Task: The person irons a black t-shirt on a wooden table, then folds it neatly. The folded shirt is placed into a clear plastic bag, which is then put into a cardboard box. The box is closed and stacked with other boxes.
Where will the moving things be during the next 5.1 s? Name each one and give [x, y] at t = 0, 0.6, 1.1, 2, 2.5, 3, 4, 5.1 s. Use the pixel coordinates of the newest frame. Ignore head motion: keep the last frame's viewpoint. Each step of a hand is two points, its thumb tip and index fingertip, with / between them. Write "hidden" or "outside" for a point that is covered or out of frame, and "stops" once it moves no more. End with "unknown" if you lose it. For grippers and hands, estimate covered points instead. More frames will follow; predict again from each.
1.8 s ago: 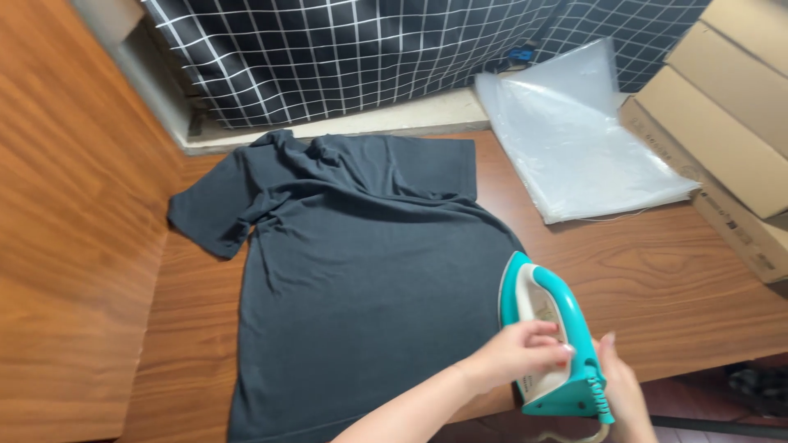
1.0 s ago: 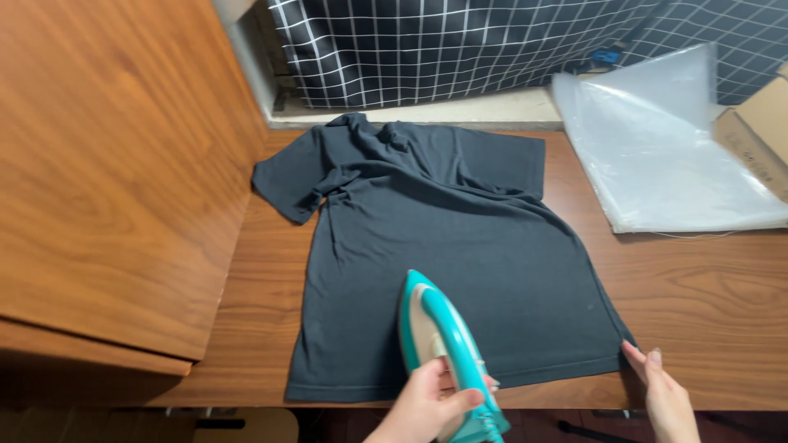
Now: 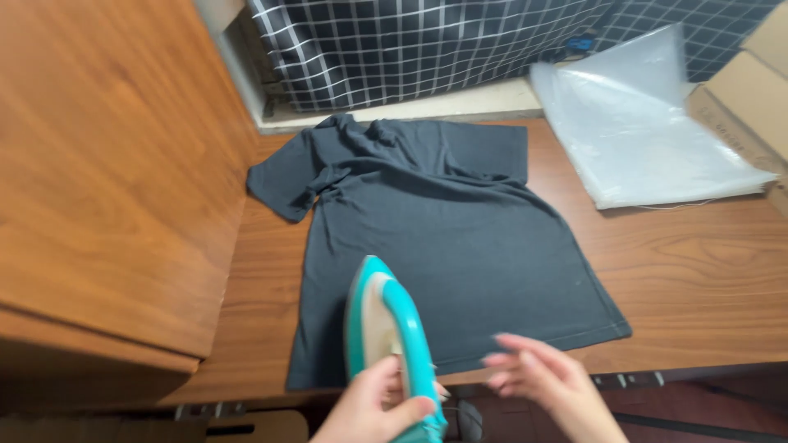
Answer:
black t-shirt: [433, 244] [433, 244] [433, 244] [396, 237] [378, 256] [344, 276] [372, 345] [482, 386]
teal and white iron: [392, 347] [690, 289] outside outside stops
left hand: [434, 403]/[433, 379] [632, 305]/[631, 297] [540, 244]/[525, 215] [451, 295]/[460, 277] [344, 353]/[359, 330] [421, 292]/[394, 284] outside [277, 330]/[288, 325]
right hand: [528, 355]/[503, 340] [710, 333]/[697, 308] outside [597, 254]/[597, 250] [464, 218]/[470, 214] [436, 353]/[426, 338] [478, 291]/[487, 283] [749, 387]/[751, 390]

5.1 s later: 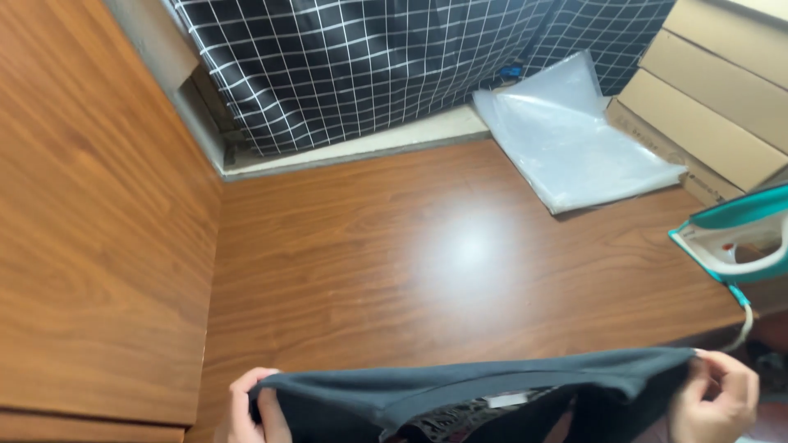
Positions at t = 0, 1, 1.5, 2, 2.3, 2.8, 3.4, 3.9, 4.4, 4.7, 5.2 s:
black t-shirt: [474, 400] [419, 205] [426, 209] [421, 205] [418, 214] [417, 206] [431, 191] [422, 192] [430, 203] [433, 214] [439, 250]
left hand: [263, 381]/[274, 374] [297, 167]/[287, 175] [310, 194]/[301, 199] [282, 248]/[270, 222] [233, 230]/[232, 238] [263, 221]/[262, 220] [385, 193]/[374, 186] [347, 201]/[335, 177] [329, 197]/[302, 188] [381, 242]/[354, 224] [375, 266]/[349, 248]
right hand: [703, 355]/[704, 357] [508, 128]/[505, 129] [491, 146]/[496, 148] [392, 205]/[387, 186] [392, 201]/[388, 187] [392, 201]/[389, 188] [402, 194]/[399, 178] [339, 203]/[338, 182] [385, 203]/[391, 180] [490, 217]/[494, 195] [544, 179]/[561, 192]

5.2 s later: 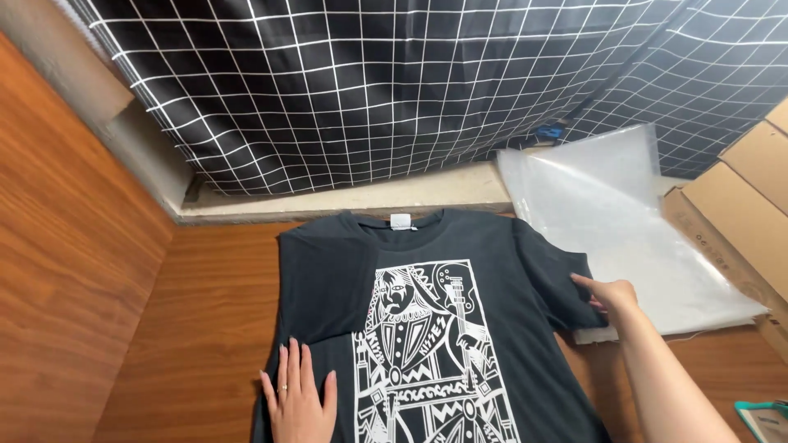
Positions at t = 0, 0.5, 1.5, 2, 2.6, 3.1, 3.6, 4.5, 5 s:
black t-shirt: [425, 338] [428, 328] [401, 312] [404, 308] [403, 300] [399, 298] [403, 307] [408, 315] [420, 331]
left hand: [332, 374]/[303, 346] [405, 315]/[402, 295] [445, 271]/[425, 265] [441, 271]/[428, 267] [443, 265]/[425, 248] [468, 284]/[455, 253] [494, 326]/[453, 254] [302, 232]/[293, 235] [243, 311]/[241, 309]
right hand: [570, 279]/[590, 298] [589, 248]/[609, 250] [484, 324]/[464, 300] [498, 230]/[503, 223] [486, 233]/[490, 211] [471, 258]/[479, 232] [479, 285]/[491, 254] [506, 218]/[524, 220] [619, 276]/[618, 267]

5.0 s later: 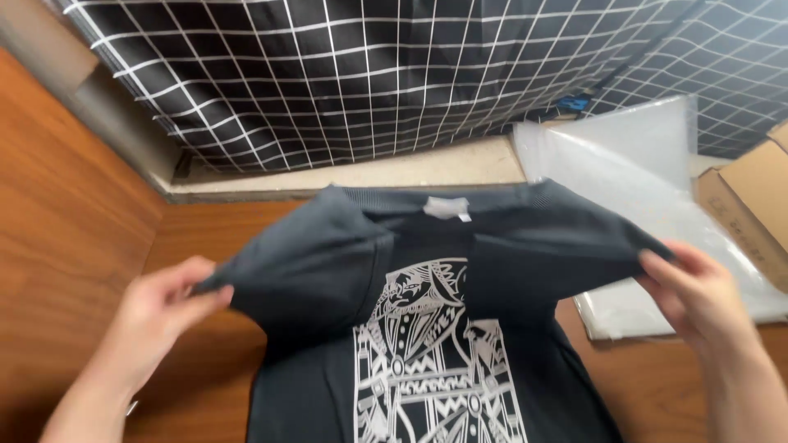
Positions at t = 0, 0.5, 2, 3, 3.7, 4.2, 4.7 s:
black t-shirt: [425, 320] [432, 442] outside outside outside outside outside
left hand: [231, 300]/[230, 297] outside outside [315, 386]/[293, 349] outside/[283, 440] outside outside/[256, 437]
right hand: [647, 263]/[646, 253] outside outside/[648, 433] [531, 335]/[551, 311] [597, 439]/[607, 397] outside/[511, 435] [592, 430]/[614, 394]

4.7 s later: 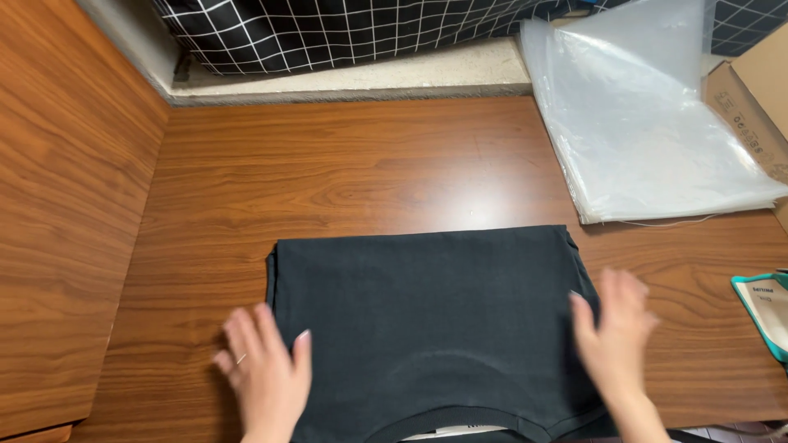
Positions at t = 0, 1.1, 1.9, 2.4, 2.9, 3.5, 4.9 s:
black t-shirt: [433, 335] [435, 329] [432, 322] [426, 288] [414, 268] [423, 285] [421, 294]
left hand: [311, 336]/[272, 305] [418, 372]/[396, 321] [299, 269]/[265, 247] [282, 225]/[275, 225] [224, 236]/[226, 219] [281, 322]/[273, 302] [364, 297]/[348, 263]
right hand: [572, 301]/[594, 271] [433, 365]/[428, 324] [558, 239]/[587, 233] [531, 206]/[537, 196] [587, 202]/[576, 183] [574, 279]/[581, 255] [546, 266]/[562, 230]

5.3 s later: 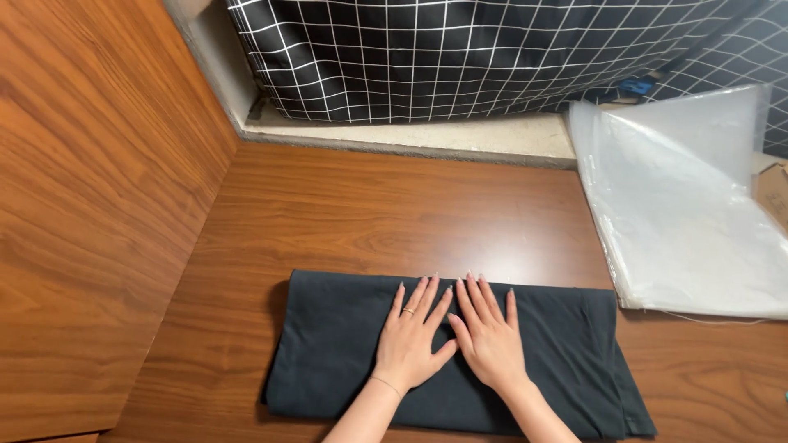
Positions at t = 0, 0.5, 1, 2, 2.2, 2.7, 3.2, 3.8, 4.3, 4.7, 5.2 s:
black t-shirt: [453, 354] [445, 354] [443, 349] [440, 351] [441, 344] [423, 326] [446, 313] [472, 320] [470, 345] [469, 365] [468, 356]
left hand: [456, 337]/[451, 289] [321, 282]/[304, 252] [439, 358]/[426, 314] [348, 366]/[331, 326] [327, 360]/[299, 328] [300, 392]/[289, 399] [394, 423]/[398, 420] [363, 434]/[342, 388] unknown
right hand: [452, 320]/[460, 281] [574, 305]/[592, 280] [461, 344]/[469, 308] [527, 398]/[542, 359] [529, 390]/[543, 351] [513, 313]/[505, 279] [495, 427]/[428, 376] [486, 435]/[467, 413] unknown

